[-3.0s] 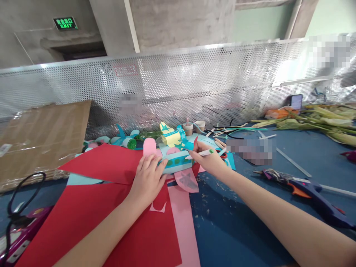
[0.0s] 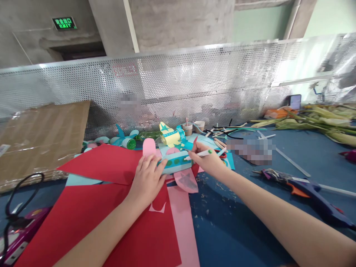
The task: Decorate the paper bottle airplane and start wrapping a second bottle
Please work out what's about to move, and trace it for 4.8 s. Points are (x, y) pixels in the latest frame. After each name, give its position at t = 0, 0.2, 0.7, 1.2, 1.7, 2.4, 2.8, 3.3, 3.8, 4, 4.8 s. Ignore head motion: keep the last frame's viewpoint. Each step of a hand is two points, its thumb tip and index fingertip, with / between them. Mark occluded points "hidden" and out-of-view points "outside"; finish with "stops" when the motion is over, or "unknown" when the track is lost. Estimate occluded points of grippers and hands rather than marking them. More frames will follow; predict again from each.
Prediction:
light blue bottle airplane with pink wings: hidden (173, 162) (173, 162) (173, 162) (170, 164) (171, 164) (172, 164) (163, 147) (172, 143) (174, 140) (179, 147)
white marker with green end: (201, 154) (201, 154) (202, 153) (202, 152) (203, 150) (202, 152) (215, 143) (221, 141) (219, 153) (218, 153) (216, 153)
right hand: (189, 153)/(195, 156) (189, 153)/(195, 155) (189, 151)/(197, 155) (191, 152)/(197, 155) (193, 141)/(202, 154) (192, 145)/(201, 155) (207, 133)/(209, 142) (212, 127)/(208, 136) (201, 132)/(188, 146) (189, 142)/(183, 146) (181, 152)/(181, 148)

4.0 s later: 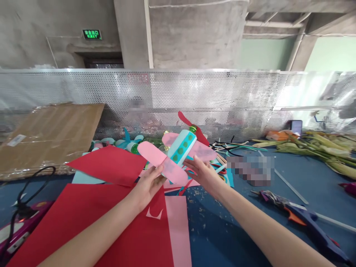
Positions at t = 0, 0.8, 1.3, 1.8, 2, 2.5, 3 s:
light blue bottle airplane with pink wings: (179, 151) (183, 156) (182, 164) (181, 166) (174, 178) (173, 177) (164, 163)
white marker with green end: (220, 168) (218, 168) (218, 168) (217, 169) (215, 170) (219, 169) (207, 165)
left hand: (165, 165)/(166, 163) (177, 185)/(178, 177) (152, 157)/(163, 160) (143, 153)/(157, 159) (148, 155)/(161, 160) (154, 160)/(162, 163) (147, 157)/(152, 160)
right hand: (194, 154)/(187, 157) (185, 163)/(185, 159) (186, 164)/(186, 165) (188, 166)/(184, 170) (186, 176)/(181, 169) (193, 156)/(191, 160) (189, 169)/(195, 158)

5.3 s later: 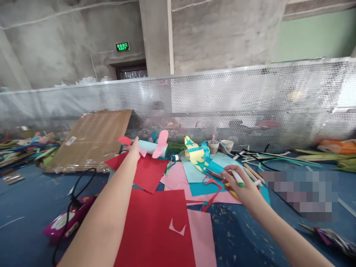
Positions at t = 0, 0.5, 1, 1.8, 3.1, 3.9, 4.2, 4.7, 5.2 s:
white marker with green end: (236, 177) (228, 178) (245, 189) (274, 207) stops
green plastic bottle: (176, 147) (176, 147) (176, 147) (176, 147) (185, 123) (198, 173) (193, 172) (194, 174) (187, 169)
left hand: (142, 136)/(139, 137) (148, 145)/(146, 140) (207, 189)/(206, 191) (195, 163)/(196, 165) (185, 133)/(180, 125) (194, 185)/(195, 166) (182, 181)/(188, 159) (178, 180)/(183, 167) (172, 170)/(175, 161)
right hand: (221, 171)/(225, 171) (218, 178)/(219, 175) (235, 175)/(232, 176) (257, 192)/(259, 195) (230, 176)/(233, 185) (226, 179)/(224, 175) (218, 191)/(209, 172) (221, 180)/(217, 166) (236, 189)/(236, 180)

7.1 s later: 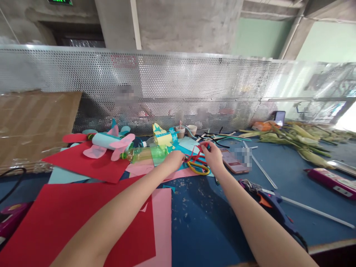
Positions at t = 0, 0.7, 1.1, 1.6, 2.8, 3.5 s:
red paper scrap strip: (195, 153) (195, 149) (195, 154) (198, 157) (183, 170) (168, 186)
left hand: (183, 161)/(184, 166) (192, 162)/(189, 165) (189, 150)/(189, 155) (187, 166)/(185, 167) (173, 164)/(175, 165) (148, 171)/(145, 175)
right hand: (202, 145)/(200, 146) (203, 137)/(202, 136) (198, 141)/(197, 141) (200, 149)/(199, 151) (174, 164)/(181, 170) (172, 187)/(175, 191)

